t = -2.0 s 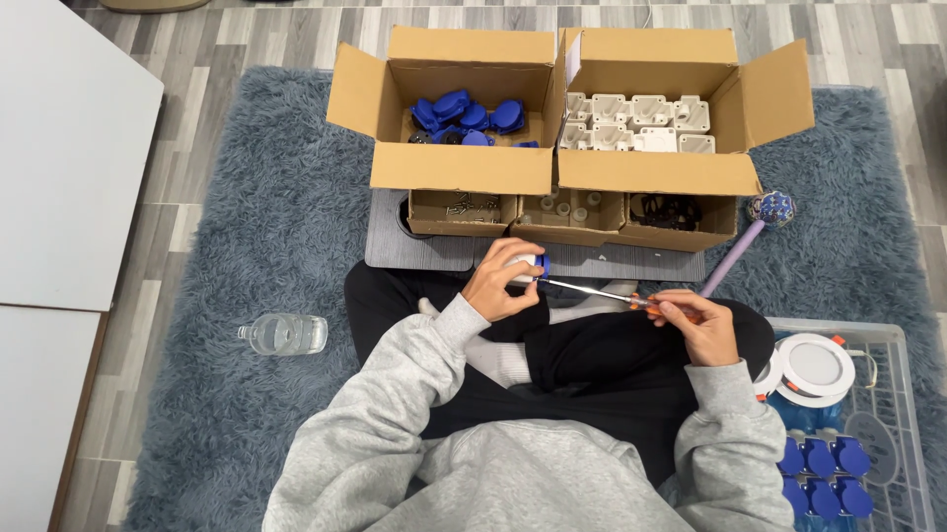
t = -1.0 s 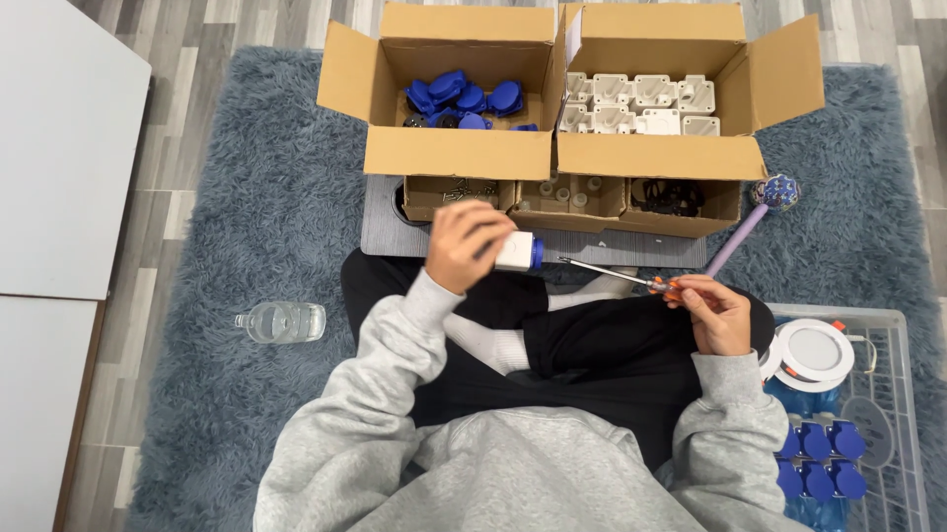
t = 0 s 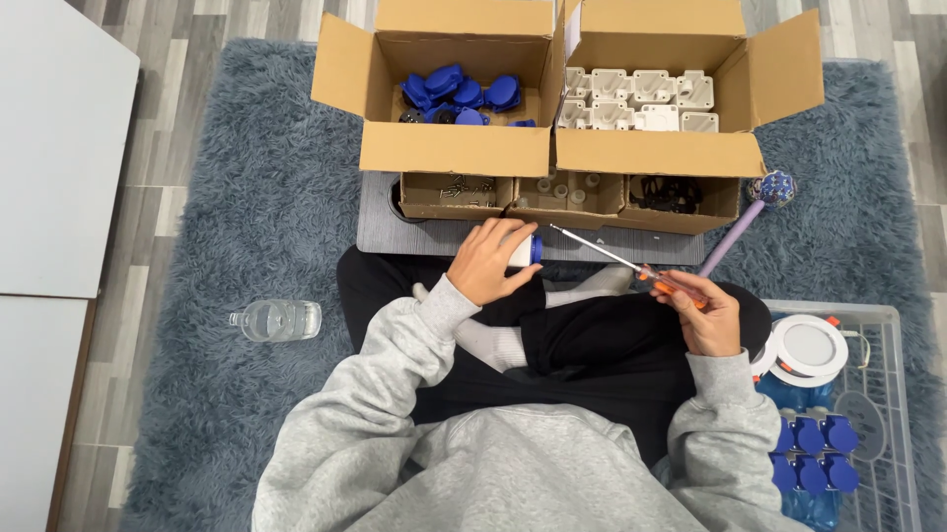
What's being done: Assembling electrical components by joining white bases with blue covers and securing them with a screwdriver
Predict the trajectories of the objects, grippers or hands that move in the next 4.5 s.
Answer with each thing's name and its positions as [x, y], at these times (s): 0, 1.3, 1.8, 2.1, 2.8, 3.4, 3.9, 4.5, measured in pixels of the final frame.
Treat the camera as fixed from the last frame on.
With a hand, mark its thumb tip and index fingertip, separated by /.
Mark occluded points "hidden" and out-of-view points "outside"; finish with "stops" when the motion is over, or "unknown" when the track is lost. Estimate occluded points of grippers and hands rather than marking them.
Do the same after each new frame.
orange-handled screwdriver: [630, 266] [620, 279] [619, 281] [618, 284] [619, 285] [619, 286] [623, 288] [572, 365]
left hand: [536, 264]/[535, 223] [538, 262]/[540, 253] [537, 263]/[540, 253] [536, 262]/[543, 254] [529, 264]/[541, 254] [533, 263]/[539, 255] [538, 261]/[546, 255] [464, 199]/[466, 201]
right hand: [678, 292]/[676, 273] [680, 281]/[669, 275] [655, 292]/[659, 278] [667, 277]/[652, 273] [654, 289]/[655, 273] [664, 288]/[654, 284] [673, 289]/[660, 285] [612, 359]/[601, 353]

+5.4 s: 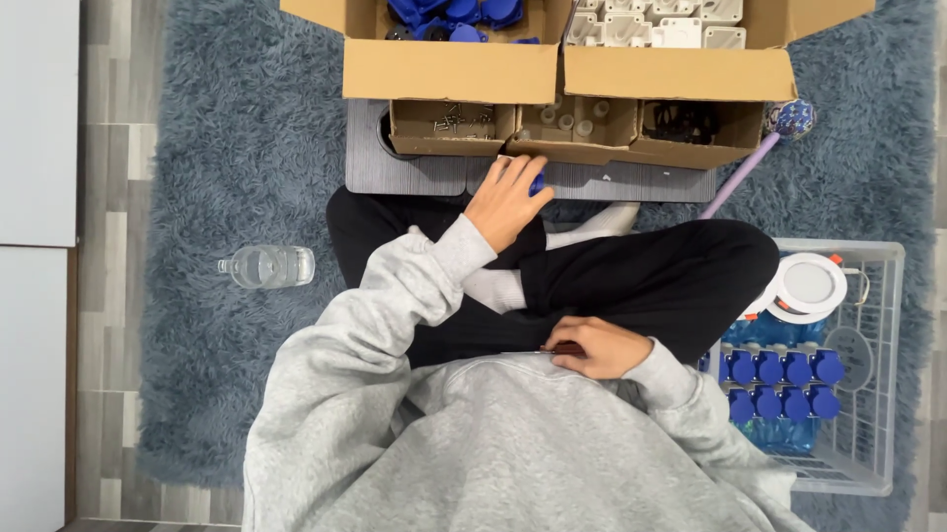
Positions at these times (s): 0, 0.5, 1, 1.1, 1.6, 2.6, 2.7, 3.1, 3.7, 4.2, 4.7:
orange-handled screwdriver: [550, 352] [555, 351] [555, 351] [555, 351] [555, 351] [555, 351] [555, 351] [560, 362] [556, 371] [590, 370] [569, 393]
white square socket base: [511, 171] [524, 172] [517, 167] [518, 167] [529, 181] stops
blue socket cover with black insert: [534, 183] [542, 175] [530, 174] [528, 177] [557, 249] [501, 255] [501, 255] [510, 270] [479, 305] [460, 342] [462, 365]
left hand: [519, 211]/[544, 189] [522, 203]/[554, 179] [531, 194]/[547, 166] [534, 196]/[547, 171] [572, 270]/[561, 236] [512, 266]/[495, 241] [510, 265]/[498, 242] [508, 276]/[515, 251] [450, 288]/[482, 273] [452, 323]/[469, 316] [487, 350]/[487, 345]
right hand: [555, 362]/[550, 352] [564, 305]/[558, 291] [583, 234]/[575, 223] [581, 231]/[573, 217] [577, 226]/[563, 214] [725, 157]/[734, 134] [701, 189]/[709, 170] [599, 361]/[592, 351] [566, 374]/[564, 361] [605, 375]/[605, 357] [584, 391]/[587, 378]

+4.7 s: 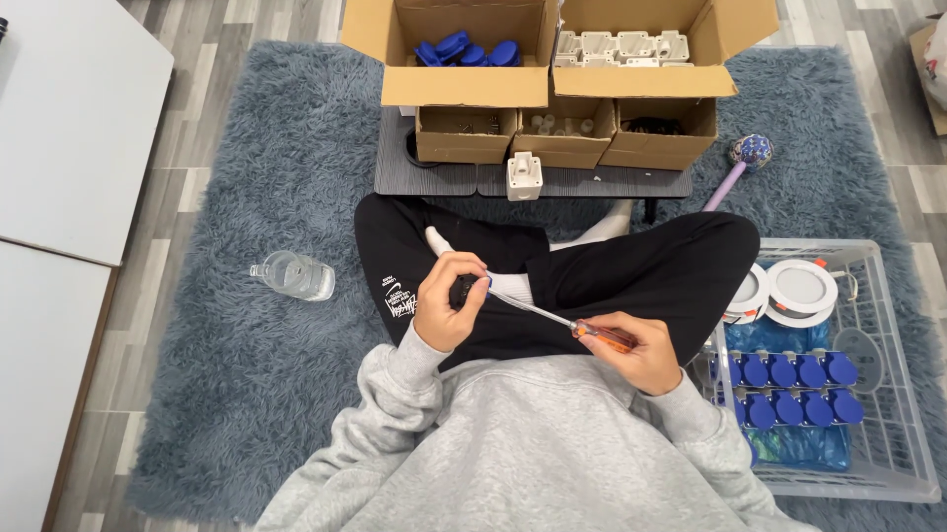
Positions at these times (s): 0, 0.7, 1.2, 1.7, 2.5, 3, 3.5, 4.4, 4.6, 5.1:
blue socket cover with black insert: [465, 290] [466, 288] [467, 289] [468, 282] [465, 273] [464, 270] [469, 275] [462, 269] [464, 268] [468, 264]
left hand: [487, 278]/[487, 276] [491, 274]/[485, 277] [491, 272]/[486, 282] [487, 260]/[486, 281] [485, 254]/[481, 267] [490, 253]/[479, 267] stops
right hand: [580, 339]/[583, 325] [584, 338]/[585, 326] [576, 338]/[571, 330] [574, 340]/[566, 330] [570, 342]/[564, 329] [567, 334]/[565, 315] [571, 337]/[556, 338] [569, 338]/[554, 337] [566, 340]/[552, 336] [567, 340]/[565, 324]

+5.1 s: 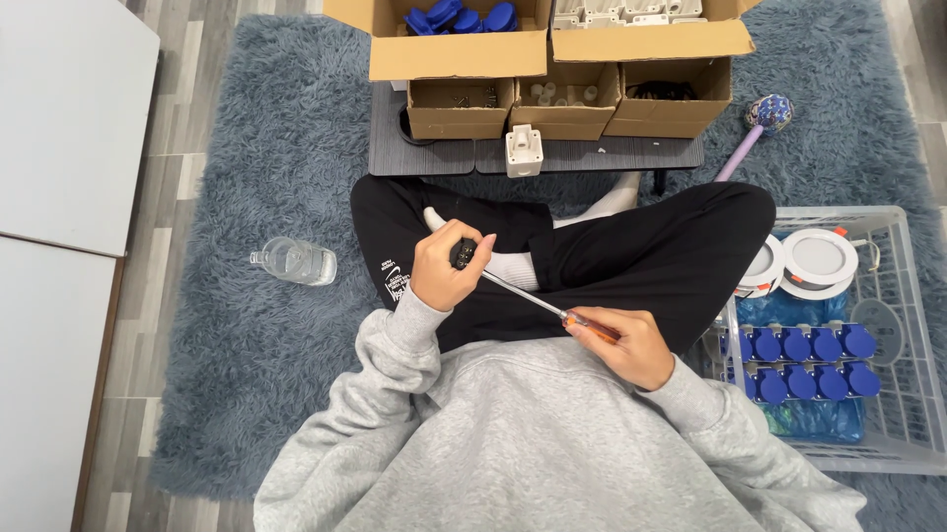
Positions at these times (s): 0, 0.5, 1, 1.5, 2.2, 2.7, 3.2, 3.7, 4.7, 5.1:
blue socket cover with black insert: [466, 254] [470, 251] [470, 250] [465, 249] [450, 245] [454, 239] [513, 263] [517, 277] [513, 287] [522, 287]
left hand: [492, 237]/[480, 251] [486, 228]/[485, 251] [485, 226]/[482, 246] [481, 228]/[479, 249] [465, 222]/[463, 235] [480, 255]/[464, 215] [501, 241]/[526, 242] [497, 246]/[528, 254] [496, 250]/[521, 283] [505, 257]/[527, 265]
right hand: [572, 329]/[569, 313] [574, 322]/[566, 313] [571, 319]/[565, 312] [568, 312]/[557, 315] [562, 309]/[550, 309] [562, 329]/[559, 315] [513, 292]/[516, 237] [505, 298]/[510, 245] [538, 298]/[523, 263] [510, 308]/[514, 258]

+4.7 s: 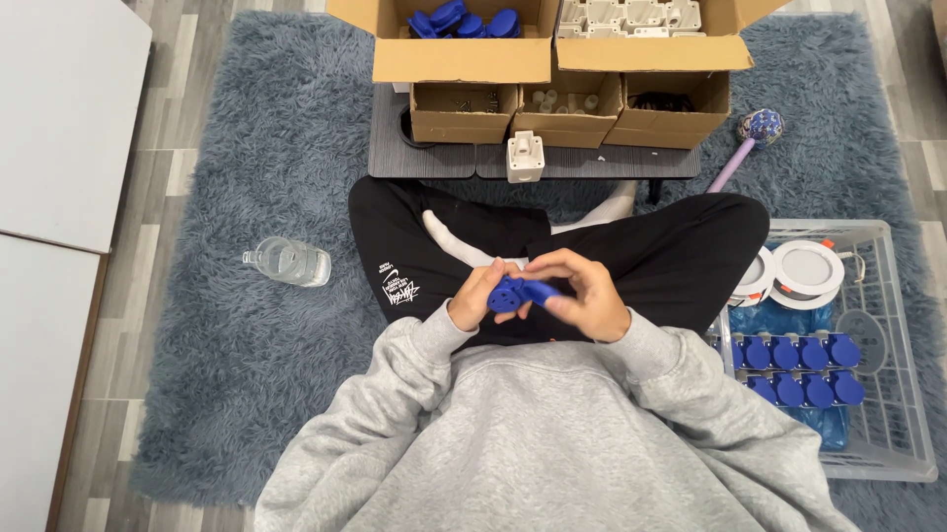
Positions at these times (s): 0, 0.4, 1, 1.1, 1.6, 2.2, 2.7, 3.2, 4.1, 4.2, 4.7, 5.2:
blue socket cover with black insert: [515, 294] [523, 294] [519, 274] [522, 272] [529, 277] [541, 275] [537, 271] [541, 277] [533, 278] [534, 279] [541, 290] [539, 270]
left hand: [497, 256]/[522, 289] [506, 264]/[528, 272] [525, 278]/[531, 253] [530, 281]/[531, 248] [547, 302]/[528, 253] [535, 292]/[528, 250] [535, 288]/[531, 248] [524, 276]/[532, 254] [517, 269]/[529, 257] [517, 273]/[526, 261] [516, 267]/[536, 264] [530, 252]/[544, 241]
right hand: [540, 305]/[525, 270] [512, 314]/[517, 265] [516, 296]/[527, 251] [518, 296]/[531, 249] [532, 300]/[538, 252] [541, 290]/[548, 259] [548, 286]/[546, 253] [541, 292]/[541, 270] [523, 306]/[545, 253] [522, 307]/[546, 251] [529, 309]/[544, 264] [536, 284]/[547, 244]

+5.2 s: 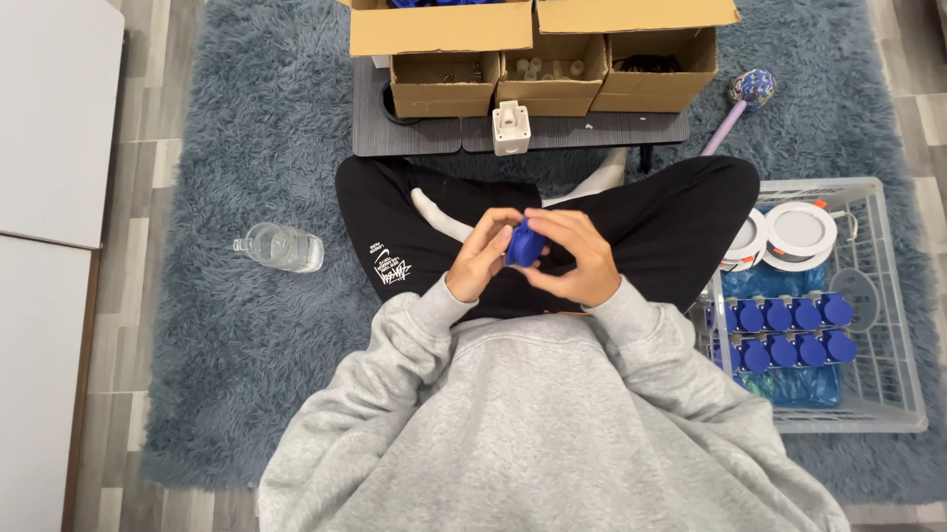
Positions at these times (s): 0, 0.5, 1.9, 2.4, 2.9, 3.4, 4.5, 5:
white square socket base: [511, 129] [511, 129] [515, 136] [517, 151] [523, 159] [517, 155] [527, 157] [530, 158]
blue socket cover with black insert: [522, 245] [496, 77] hidden hidden hidden hidden hidden hidden
left hand: [513, 227]/[527, 215] [512, 102]/[505, 56] [535, 143]/[505, 99] [535, 150]/[503, 108] [543, 161]/[517, 115] [541, 156]/[516, 109] [538, 157]/[520, 103] [546, 166]/[519, 112]
right hand: [520, 260]/[528, 219] [577, 190]/[578, 150] [580, 144]/[585, 116] [587, 144]/[579, 141] [579, 136]/[575, 134] [584, 128]/[580, 125] stops

